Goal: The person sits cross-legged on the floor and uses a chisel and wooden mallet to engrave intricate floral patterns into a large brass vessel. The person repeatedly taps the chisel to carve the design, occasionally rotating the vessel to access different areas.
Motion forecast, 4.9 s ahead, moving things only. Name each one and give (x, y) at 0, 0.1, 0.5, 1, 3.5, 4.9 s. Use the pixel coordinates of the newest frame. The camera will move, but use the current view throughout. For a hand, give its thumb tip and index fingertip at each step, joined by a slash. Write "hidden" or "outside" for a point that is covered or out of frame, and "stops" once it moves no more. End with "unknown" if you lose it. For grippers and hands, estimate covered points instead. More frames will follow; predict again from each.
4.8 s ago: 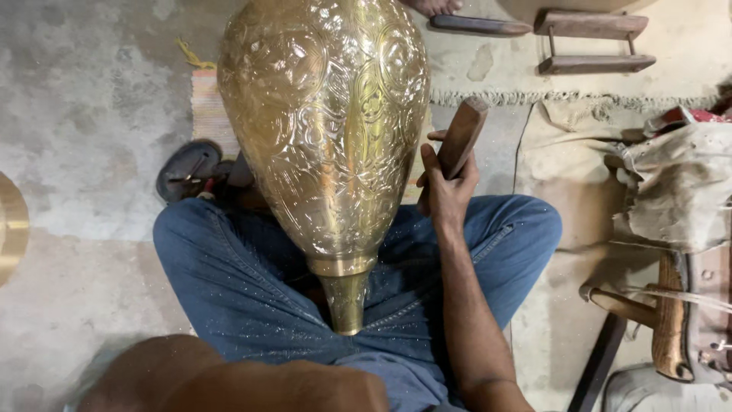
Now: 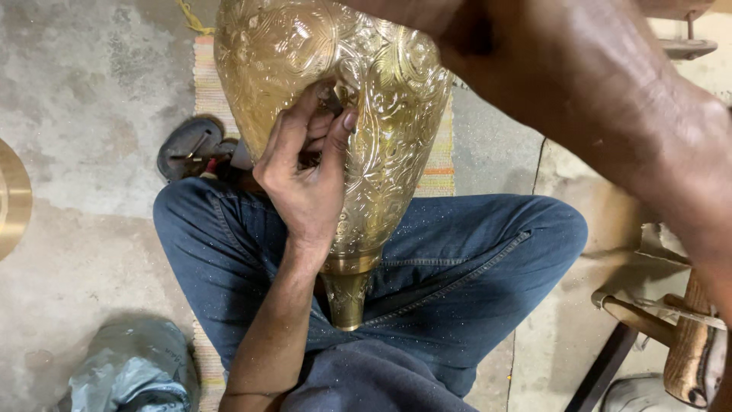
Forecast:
wooden mallet stick: (412, 14) (407, 24) (389, 59) (388, 58) (368, 56) (373, 16)
small metal chisel: (335, 101) (342, 107) (342, 108) (340, 107) (334, 117) (328, 109)
left hand: (348, 117)/(322, 94) (347, 118)/(324, 98) (345, 119)/(322, 90) (344, 117)/(323, 88) (346, 131)/(317, 113) (341, 124)/(312, 95)

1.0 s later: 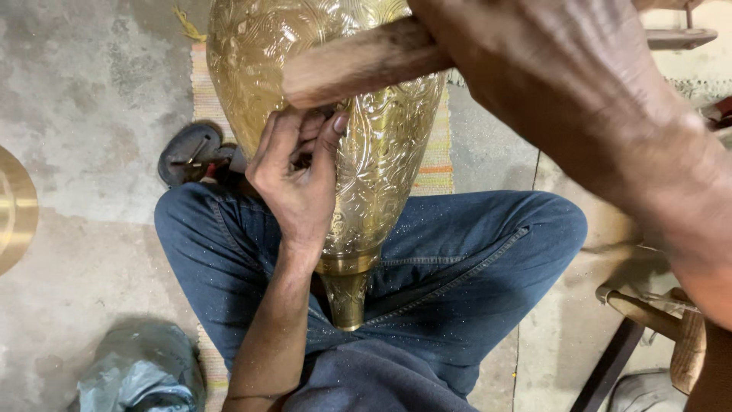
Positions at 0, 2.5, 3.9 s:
wooden mallet stick: (377, 59) (357, 58) (360, 19)
left hand: (338, 119)/(315, 91) (341, 133)/(311, 116) (335, 127)/(305, 99)
right hand: (451, 24)/(453, 14) (447, 50)/(453, 20) (438, 38)/(460, 34)

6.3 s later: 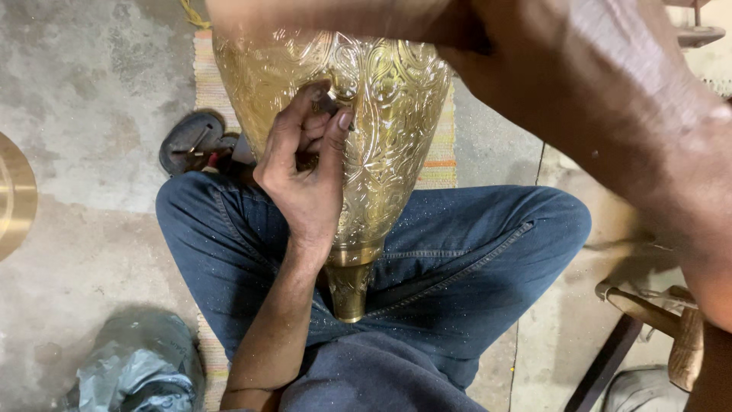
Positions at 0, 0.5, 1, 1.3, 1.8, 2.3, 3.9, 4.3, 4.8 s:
wooden mallet stick: (360, 14) (438, 15) (450, 26) (373, 26) (372, 29) (372, 31) (337, 87) (277, 80) (292, 71)
small metal chisel: (328, 104) (327, 105) (326, 107) (327, 108) (329, 117) (331, 125) (337, 148) (335, 148) (316, 143)
left hand: (344, 117)/(315, 93) (343, 119)/(315, 94) (340, 119)/(313, 95) (341, 122)/(314, 97) (342, 125)/(318, 102) (343, 134)/(310, 113) (322, 148)/(297, 141) (320, 148)/(294, 141) (326, 148)/(293, 129)
right hand: (483, 19)/(477, 4) (461, 50)/(481, 22) (448, 56)/(475, 50) (453, 51)/(472, 35) unknown

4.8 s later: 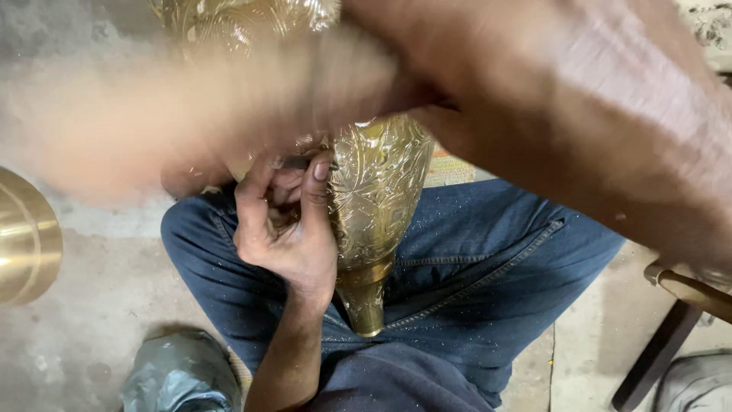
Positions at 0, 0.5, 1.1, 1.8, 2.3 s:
wooden mallet stick: (240, 109) (264, 95) (267, 123) (318, 66) (418, 402)
small metal chisel: (302, 162) (307, 159) (310, 152) (313, 143) (322, 143)
left hand: (313, 166)/(274, 152) (317, 163)/(284, 149) (320, 164)/(289, 157) (329, 155)/(300, 140) (337, 157)/(312, 135)
right hand: (405, 88)/(392, 29) (428, 62)/(399, 22) (418, 76)/(407, 36) (457, 54)/(450, 46) (474, 367)/(445, 342)

